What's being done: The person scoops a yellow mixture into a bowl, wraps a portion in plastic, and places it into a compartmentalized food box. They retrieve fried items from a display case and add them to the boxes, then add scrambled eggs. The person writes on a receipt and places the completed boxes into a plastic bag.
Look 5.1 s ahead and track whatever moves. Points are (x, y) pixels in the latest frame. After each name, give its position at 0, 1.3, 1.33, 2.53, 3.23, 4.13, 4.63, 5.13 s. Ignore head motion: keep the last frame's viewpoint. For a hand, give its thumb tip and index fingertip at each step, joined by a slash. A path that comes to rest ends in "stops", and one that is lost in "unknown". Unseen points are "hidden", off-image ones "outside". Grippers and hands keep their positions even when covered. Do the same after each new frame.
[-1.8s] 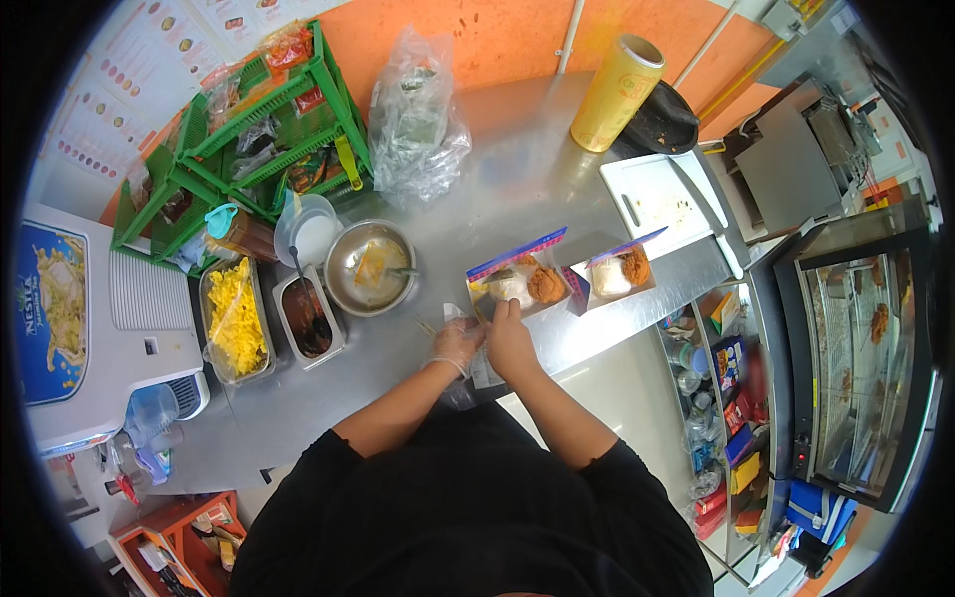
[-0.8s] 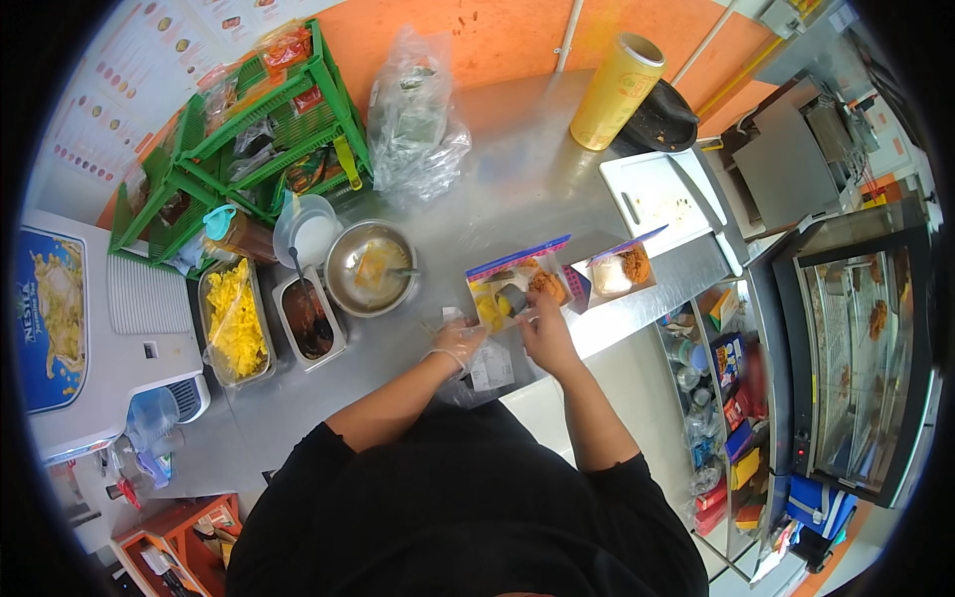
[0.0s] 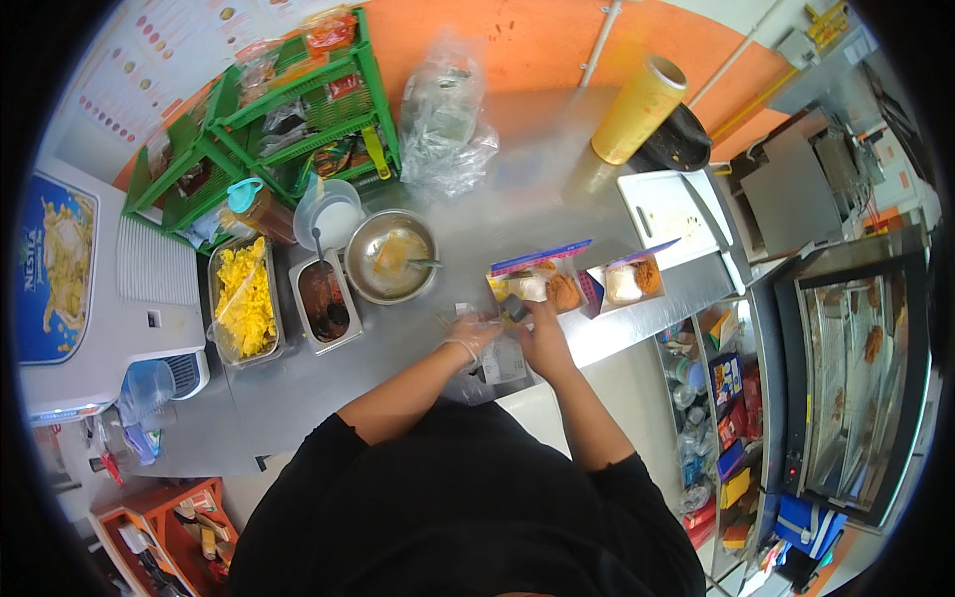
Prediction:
small metal scoop: (513, 309) (293, 330) (295, 330) (295, 327) (318, 304) (610, 290) (614, 280) (601, 284)
white paper receipt: (501, 358) (322, 380) (323, 381) (322, 375) (339, 410) (559, 356) (565, 365) (568, 363)
left hand: (499, 326)/(489, 321) (301, 355)/(314, 361) (301, 355)/(315, 360) (301, 347)/(315, 355) (339, 404)/(346, 409) (591, 303)/(559, 322) (578, 320)/(560, 332) (580, 318)/(564, 335)
right hand: (526, 326)/(532, 300) (307, 335)/(299, 319) (309, 335)/(302, 319) (300, 322)/(298, 311) (335, 310)/(338, 298) (615, 305)/(626, 292) (614, 306)/(627, 283) (607, 306)/(615, 283)

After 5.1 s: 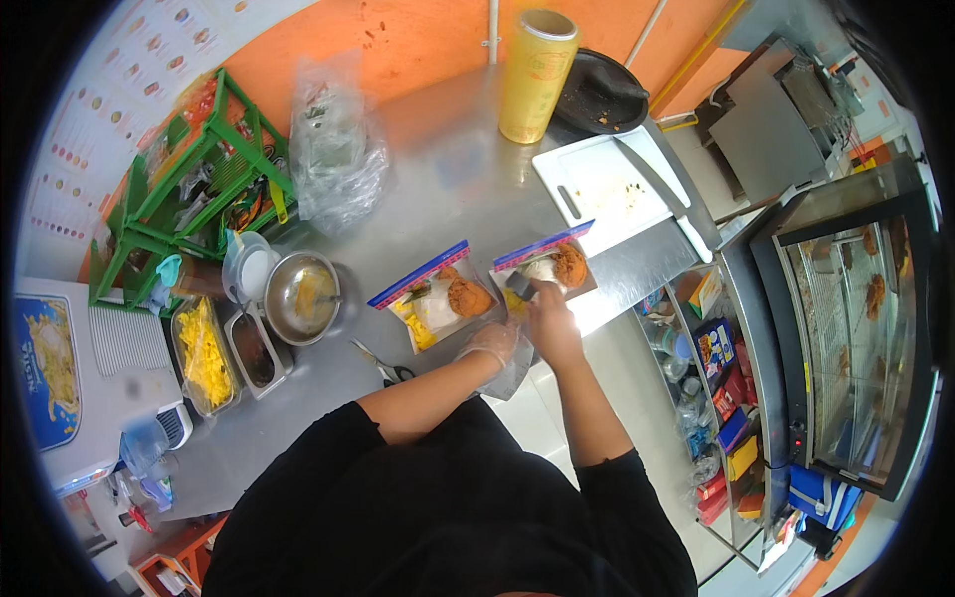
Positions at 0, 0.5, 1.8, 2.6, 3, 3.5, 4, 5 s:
printed cardboard meal box: (436, 301) (436, 301) (436, 301) (437, 302) (440, 304) (435, 304) (384, 382) outside
printed cardboard meal box: (545, 270) (545, 270) (545, 270) (544, 275) (571, 324) (582, 341) (554, 339) (242, 588)
small metal scoop: (521, 285) (509, 297) (221, 374) (221, 374) (221, 374) (221, 374) hidden hidden
white paper receipt: (509, 369) (353, 410) (320, 437) (416, 372) (424, 387) (429, 384) (417, 448) outside
left hand: (513, 321)/(504, 338) (312, 390)/(361, 405) (314, 440)/(320, 423) (408, 327)/(398, 329) (405, 343)/(405, 333) (411, 345)/(408, 328) (379, 412)/(365, 387) outside
right hand: (533, 307)/(538, 280) (517, 314)/(527, 293) (486, 490)/(496, 477) (593, 292)/(594, 287) (603, 350)/(601, 334) (621, 364)/(601, 325) (629, 341)/(600, 300) (260, 567)/(244, 545)

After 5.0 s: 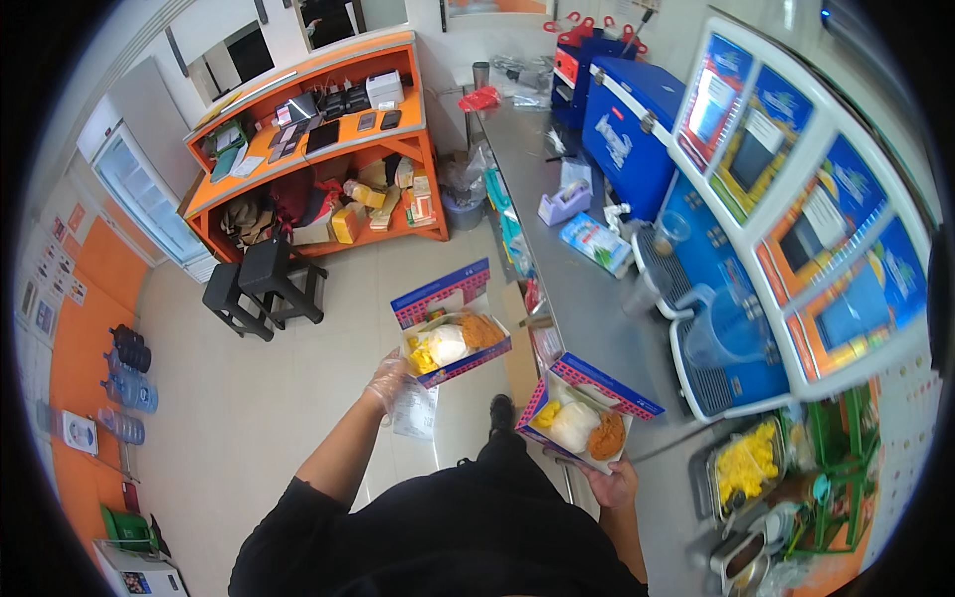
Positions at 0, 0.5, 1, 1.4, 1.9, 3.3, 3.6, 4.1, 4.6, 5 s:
printed cardboard meal box: (452, 331) (420, 188) (465, 127) (489, 112) (496, 109) stops
printed cardboard meal box: (582, 418) (517, 181) (533, 126) (536, 117) stops
white paper receipt: (415, 409) (390, 269) (427, 174) (458, 153) (469, 144) (519, 155) (527, 165) stops
black pen: hidden (562, 157) (562, 157) (562, 157) (562, 157) (547, 172) (538, 173) stops
left hand: (411, 361)/(415, 349) (386, 229)/(389, 229) (436, 151)/(441, 152) (466, 131)/(468, 136) (460, 143)/(463, 142) (509, 158)/(525, 149) (514, 169)/(535, 158) stops
right hand: (612, 463)/(606, 423) (548, 231)/(541, 217) (539, 159)/(546, 156) (537, 140)/(546, 145) (557, 182)/(564, 192) (549, 163)/(538, 170) (535, 165)/(533, 167) (523, 169)/(526, 169) stops

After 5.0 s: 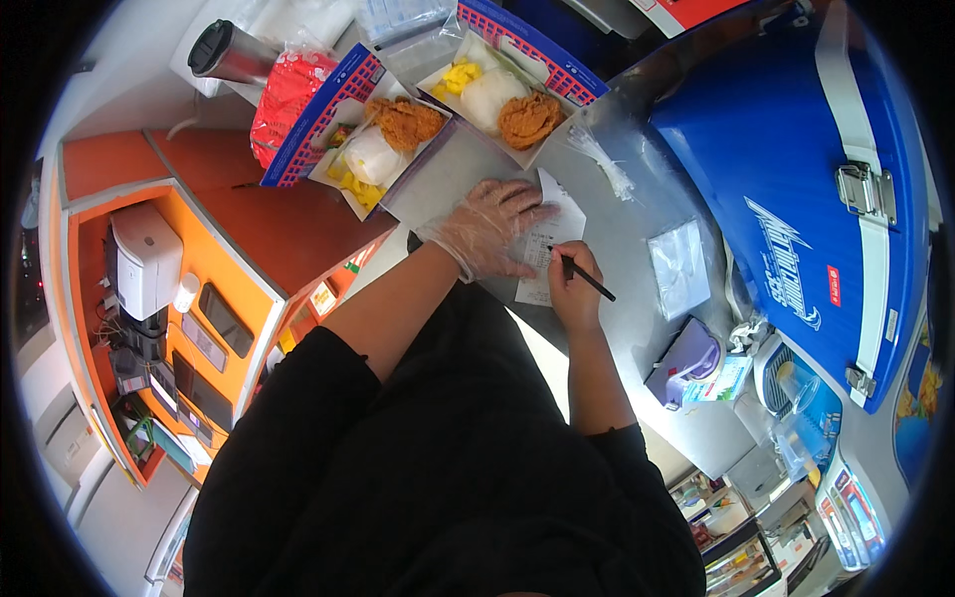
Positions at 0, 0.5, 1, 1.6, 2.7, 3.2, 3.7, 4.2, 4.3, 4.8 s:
white paper receipt: (551, 239) (551, 239) (553, 237) (553, 237) (553, 237) (551, 243) (548, 250) (553, 241) (554, 242) (616, 283)
black pen: (583, 275) (583, 283) (584, 291) (575, 290) (577, 298) (580, 304) (584, 241) (637, 251) stops
right hand: (556, 254)/(562, 249) (557, 262)/(564, 258) (557, 271)/(564, 264) (550, 269)/(555, 262) (554, 275)/(560, 270) (552, 279)/(557, 274) (564, 233)/(570, 231) (600, 276)/(625, 275) (558, 303)/(586, 279) (656, 281)/(669, 263)

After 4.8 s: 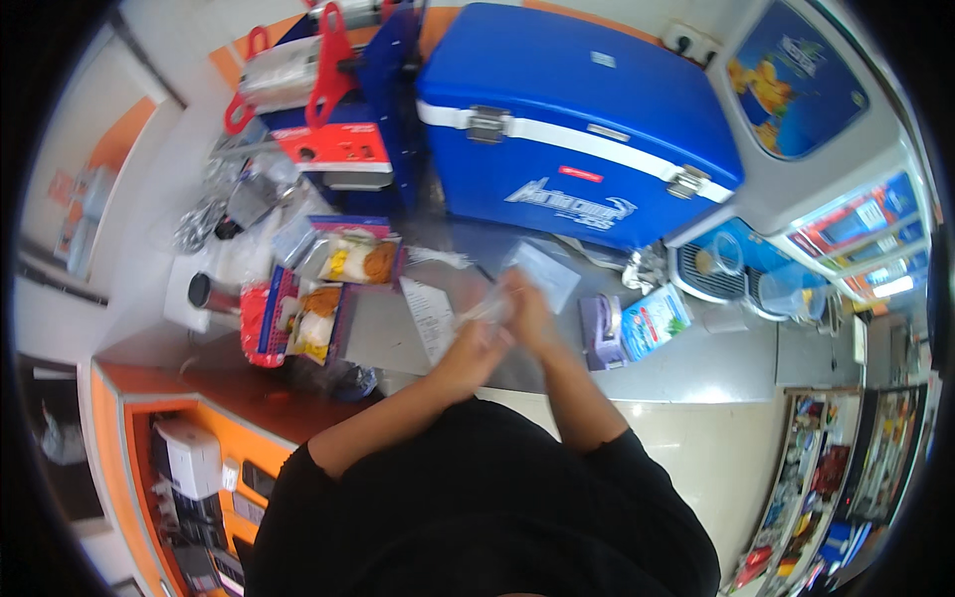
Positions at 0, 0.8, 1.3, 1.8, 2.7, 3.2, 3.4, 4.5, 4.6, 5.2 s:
printed cardboard meal box: (306, 318) (308, 320) (314, 312) (333, 306) (338, 321) (345, 322) (341, 325) (337, 335) (337, 335) (425, 300)
left hand: (507, 346)/(501, 300) (286, 334)/(278, 335) (296, 303)/(279, 309) (318, 297)/(294, 291) (312, 347)/(312, 328) (351, 350)/(322, 320) (354, 350)/(326, 319) (325, 358)/(337, 355) (319, 355)/(330, 351) (390, 324)/(412, 327)
right hand: (514, 295)/(510, 278) (434, 361)/(424, 323) (406, 308)/(407, 321) (345, 285)/(358, 253) (377, 298)/(362, 294) (383, 312)/(364, 288) (365, 319)/(357, 288) (498, 329)/(508, 310) (597, 341)/(614, 332) (609, 376)/(607, 378)

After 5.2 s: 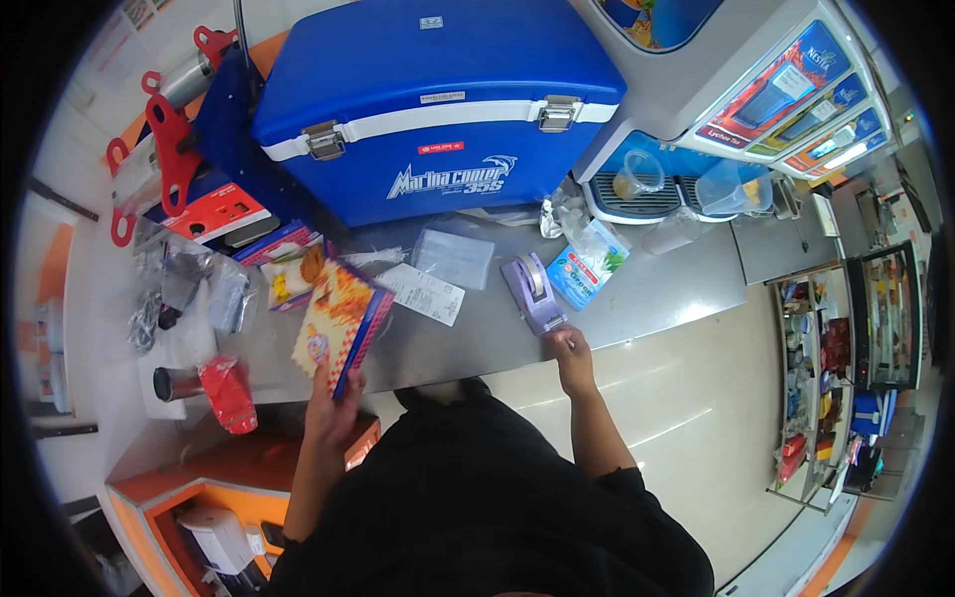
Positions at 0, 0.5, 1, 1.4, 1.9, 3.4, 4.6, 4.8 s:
printed cardboard meal box: (343, 324) (434, 296) (448, 290) (452, 297) (315, 363) (232, 358) stops
printed cardboard meal box: (289, 272) (289, 272) (289, 272) (289, 272) (289, 272) (318, 305) (329, 321) (334, 320)
left hand: (322, 356)/(346, 351) (395, 321)/(425, 316) (408, 318)/(439, 313) (409, 330)/(447, 330) (311, 392)/(331, 386) (302, 320)/(287, 308) (297, 337)/(309, 308) (308, 331)/(306, 312)
right hand: (560, 333)/(559, 334) (509, 330)/(506, 305) (477, 308)/(488, 283) (465, 318)/(463, 270) (385, 320)/(388, 308) (364, 285)/(361, 264) (407, 300)/(369, 293) (395, 306)/(365, 291)

